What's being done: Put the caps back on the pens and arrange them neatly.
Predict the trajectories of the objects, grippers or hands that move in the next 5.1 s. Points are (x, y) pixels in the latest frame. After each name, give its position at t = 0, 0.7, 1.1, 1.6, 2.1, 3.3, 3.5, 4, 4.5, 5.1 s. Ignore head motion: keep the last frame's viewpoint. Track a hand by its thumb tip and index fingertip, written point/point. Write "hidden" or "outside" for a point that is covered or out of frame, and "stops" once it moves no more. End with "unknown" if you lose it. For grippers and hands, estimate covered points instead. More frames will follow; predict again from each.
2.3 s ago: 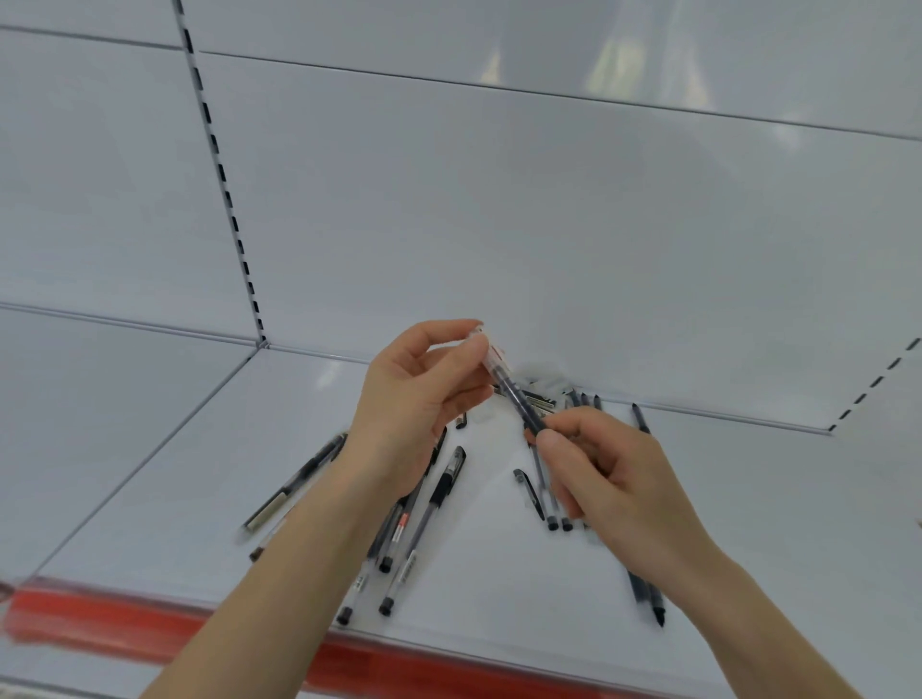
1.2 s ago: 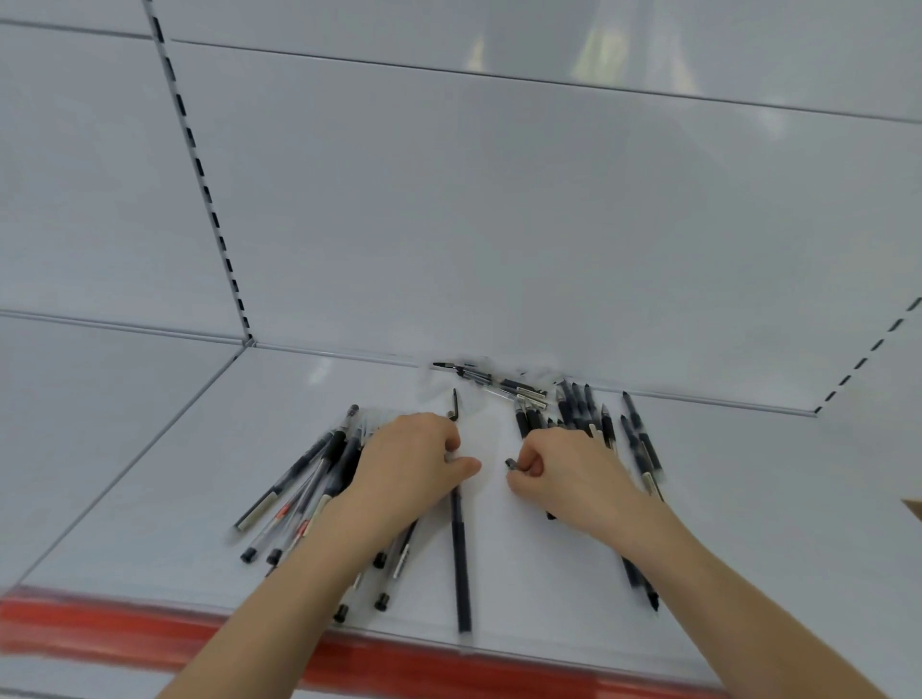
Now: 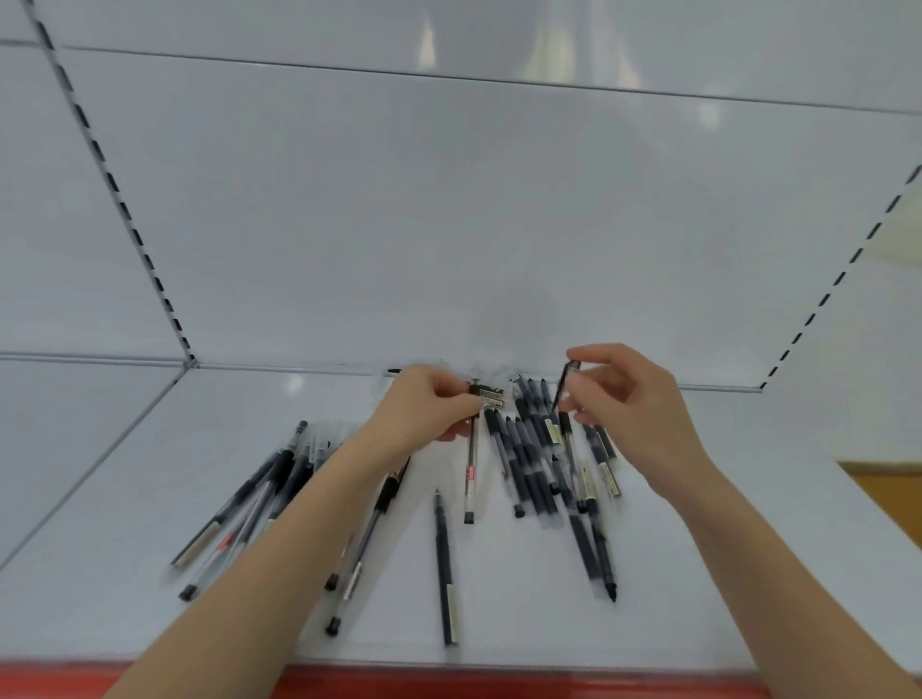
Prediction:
clear gel pen with black grip and red label: (471, 464) (425, 443) (408, 444) (394, 537) (400, 564) stops
pen cap with black clip: (565, 383) (475, 358) (462, 368) (423, 461) (414, 477) stops
clear gel pen with black grip and red label: (506, 464) (506, 464) (506, 464) (506, 464) (492, 458) (463, 422) (453, 439) (456, 433) (404, 544) (431, 553)
pen cap with black clip: (402, 412) (402, 412) (402, 412) (402, 412) hidden (390, 359) (390, 374) (411, 370) (398, 450) (432, 470)
left hand: (476, 401)/(480, 411) (464, 405)/(474, 395) (456, 407)/(461, 393) (435, 463)/(425, 448) (413, 400)/(402, 391) (375, 361)/(399, 351) (386, 357)/(393, 345) (413, 363)/(414, 348) (401, 428)/(411, 414) (401, 396)/(396, 389)
right hand: (569, 377)/(560, 357) (489, 348)/(482, 328) (466, 351)/(462, 336) (483, 423)/(506, 437) (492, 445)/(518, 459) (469, 422)/(469, 442) (459, 438)/(455, 461) (459, 427)/(455, 457) (514, 428)/(524, 444) (508, 436)/(535, 451)

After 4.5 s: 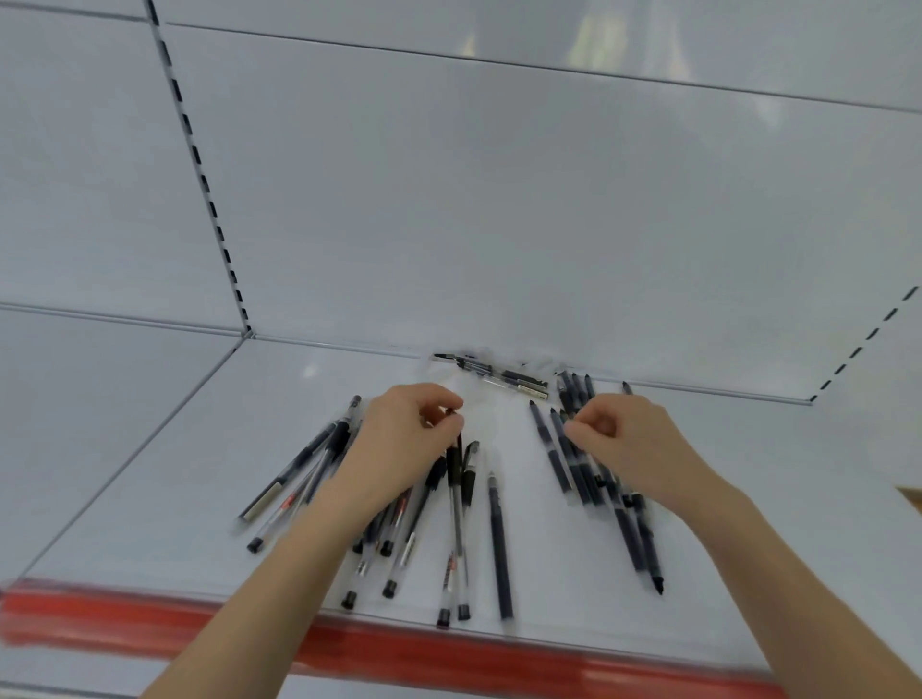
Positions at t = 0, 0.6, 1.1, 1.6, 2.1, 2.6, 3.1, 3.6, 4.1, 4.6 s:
clear gel pen with black grip and red label: (458, 519) (481, 530) stops
pen cap with black clip: (452, 429) (483, 451) stops
black pen with frosted barrel and label: hidden (562, 428) (594, 437) (587, 380) (574, 399) (568, 422) (534, 441) (465, 529) (482, 528) (482, 528)
frosted clear pen cap: hidden hidden hidden (489, 347) (489, 343) (502, 351) (497, 369) (479, 418) (465, 456) (465, 456)
black pen with frosted barrel and label: hidden hidden hidden hidden hidden hidden hidden hidden (594, 429) (594, 408)
left hand: (455, 410)/(464, 397) (454, 379)/(447, 372) (464, 379)/(474, 358) (487, 332)/(510, 309) (484, 337)/(488, 313) (495, 330)/(506, 308) (495, 345)/(503, 334) (472, 417)/(464, 406) (477, 380)/(458, 373) (481, 375)/(478, 360)
right hand: (565, 419)/(573, 435) (558, 426)/(582, 443) (582, 434)/(581, 431) (580, 382)/(576, 395) (568, 405)/(571, 430) (559, 416)/(541, 440) (576, 399)/(569, 430) (554, 452)/(593, 470) (588, 421)/(593, 436) (591, 408)/(586, 415)

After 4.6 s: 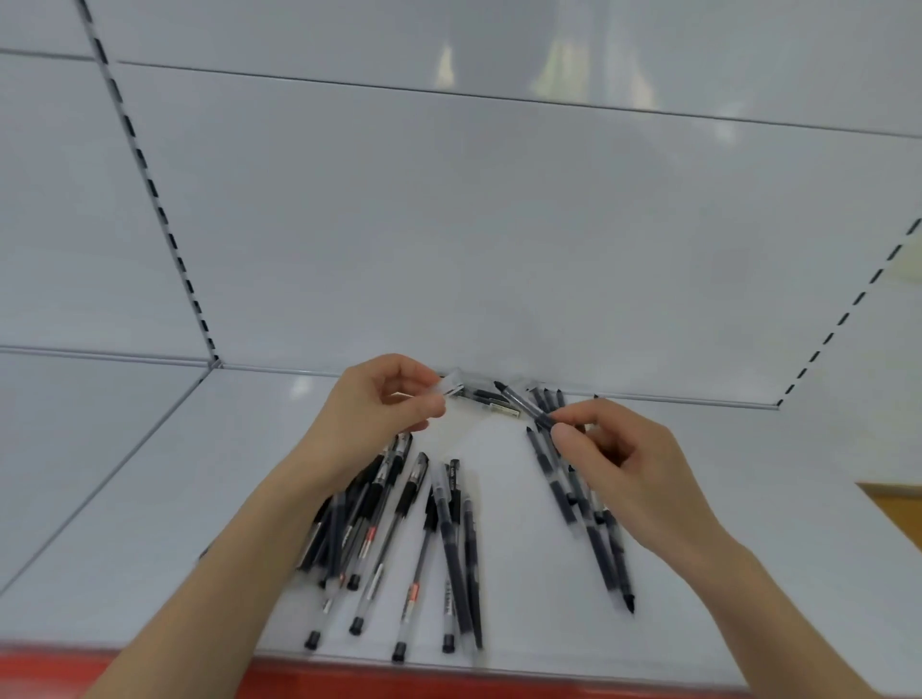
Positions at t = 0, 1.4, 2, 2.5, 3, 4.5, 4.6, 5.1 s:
black pen with frosted barrel and label: (555, 428) (513, 497) (545, 538) stops
frosted clear pen cap: (447, 386) (469, 422) (523, 468) stops
black pen with frosted barrel and label: hidden hidden hidden (564, 455) (527, 433) (511, 462) (522, 468) (492, 544)
frosted clear pen cap: hidden hidden hidden hidden (438, 378) (467, 391) (478, 398) (479, 460)
left hand: (445, 398)/(441, 383) (471, 409)/(471, 409) (408, 399)/(404, 393) (414, 387)/(407, 380) (451, 389)/(453, 370) (471, 376)/(469, 363) (479, 381)/(478, 370) (494, 432)/(492, 426)
right hand: (552, 428)/(546, 435) (544, 450)/(550, 475) (530, 453)/(537, 458) (551, 441)/(553, 446) (518, 433)/(519, 449) (499, 445)/(497, 473) (507, 447)/(505, 474) (564, 510)/(602, 525)

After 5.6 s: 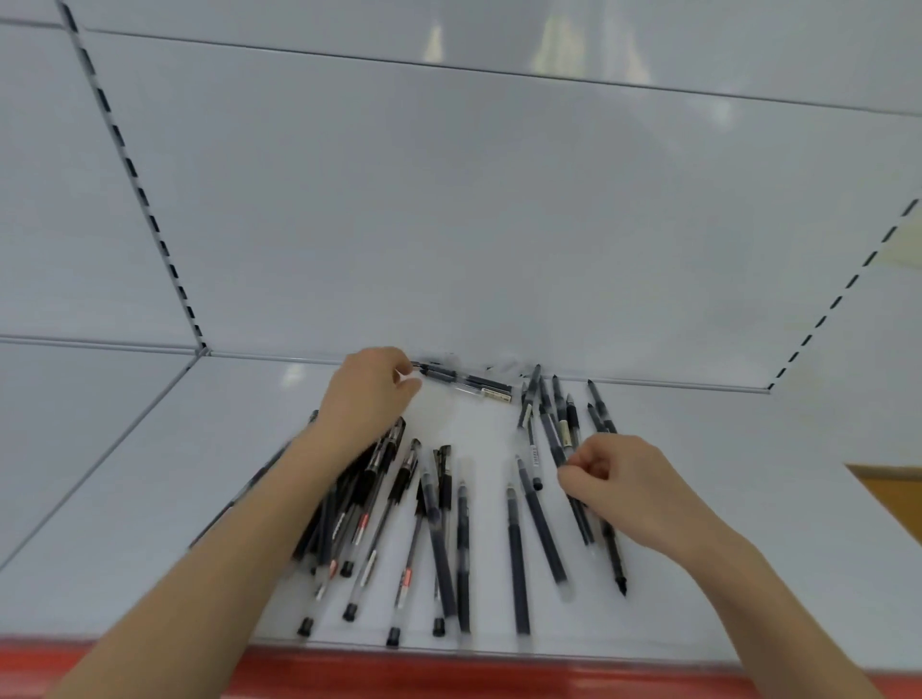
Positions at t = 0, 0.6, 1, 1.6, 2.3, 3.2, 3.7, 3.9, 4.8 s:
black pen with frosted barrel and label: (572, 490) (555, 454) (525, 411) (520, 424) (503, 437) (478, 510) (494, 544) stops
frosted clear pen cap: hidden hidden (450, 363) (428, 350) (455, 357) (467, 433) (485, 469) stops
clear gel pen with black grip: (532, 440) (532, 440) (532, 440) (532, 440) (532, 440) (532, 440) (532, 440) (556, 438) (565, 441)
left hand: (416, 371)/(410, 360) (411, 356)/(407, 361) (443, 362)/(460, 359) (423, 332)/(451, 324) (446, 336)/(464, 337) (472, 409)/(476, 389) (460, 418)/(452, 404) (451, 392)/(448, 387) (417, 379)/(421, 357)
right hand: (555, 468)/(563, 480) (546, 440)/(549, 452) (526, 413)/(527, 428) (517, 432)/(519, 439) (493, 434)/(497, 462) (556, 405)/(565, 422) (523, 438)/(557, 431) (550, 439)/(581, 440) (558, 442)/(567, 452)

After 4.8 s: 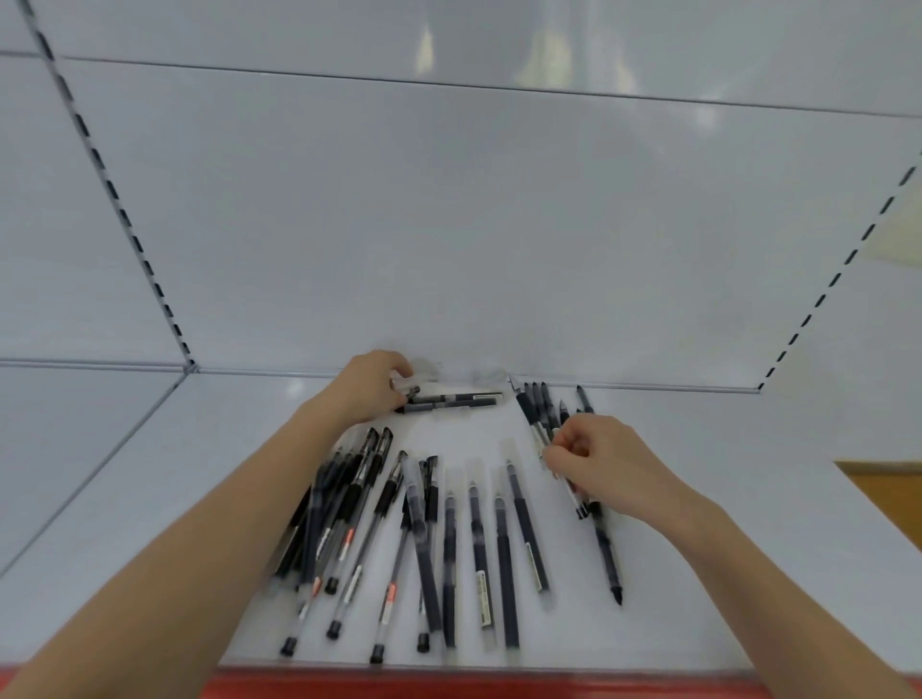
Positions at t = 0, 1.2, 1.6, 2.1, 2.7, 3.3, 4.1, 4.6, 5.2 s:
clear gel pen with black grip: (547, 450) (486, 416) (480, 415) (351, 530) (357, 515) hidden hidden hidden hidden
pen cap with black clip: (408, 392) (446, 343) (449, 346) (379, 451) (380, 446) hidden hidden hidden hidden
black pen with frosted barrel and label: (454, 398) (454, 398) (454, 398) (454, 398) (466, 386) (552, 390) (520, 390) (505, 416) (488, 426)
frosted clear pen cap: hidden hidden hidden hidden hidden hidden (423, 361) (420, 365) (446, 372)
left hand: (404, 390)/(409, 367) (449, 339)/(445, 313) (439, 329)/(437, 325) (378, 421)/(376, 425) (383, 421)/(379, 417) (452, 421)/(448, 412) (416, 352)/(433, 328) (408, 348)/(417, 340) (430, 346)/(427, 336)
right hand: (544, 450)/(553, 459) (490, 422)/(477, 429) (481, 418)/(470, 434) (465, 395)/(460, 398) (466, 426)/(492, 410) (543, 388)/(550, 400) (519, 400)/(512, 399) (518, 431)/(501, 433) (476, 423)/(472, 450)

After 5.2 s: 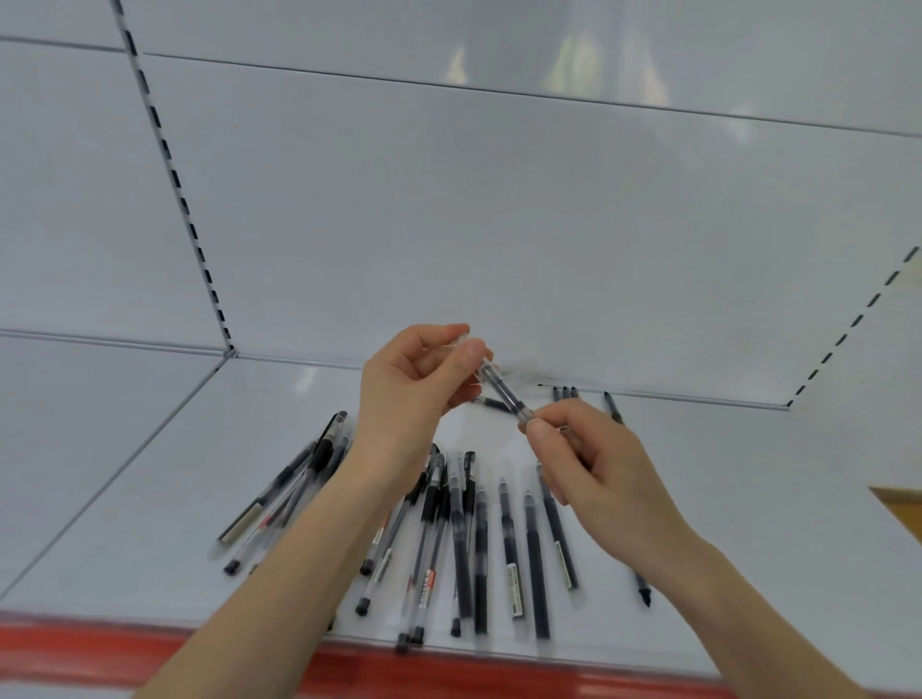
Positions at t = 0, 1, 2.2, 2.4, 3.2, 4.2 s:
black pen with frosted barrel and label: (530, 422) (440, 519) stops
frosted clear pen cap: (486, 369) (424, 452) hidden hidden hidden hidden
black pen with frosted barrel and label: (487, 402) (588, 387) (527, 415) (528, 418) (561, 426) (497, 539)
frosted clear pen cap: hidden hidden (465, 333) (469, 336) (511, 365) (493, 463)
black pen with frosted barrel and label: (565, 425) (565, 425) hidden hidden hidden (583, 411)
left hand: (477, 342)/(475, 332) (435, 377)/(437, 367) (462, 299)/(459, 309) (463, 298)/(459, 305) (510, 339)/(506, 336) (493, 373)/(490, 366)
right hand: (521, 418)/(516, 444) (584, 382)/(581, 386) (519, 418)/(517, 428) (518, 423)/(508, 427) (546, 418)/(542, 436) (579, 411)/(594, 426)

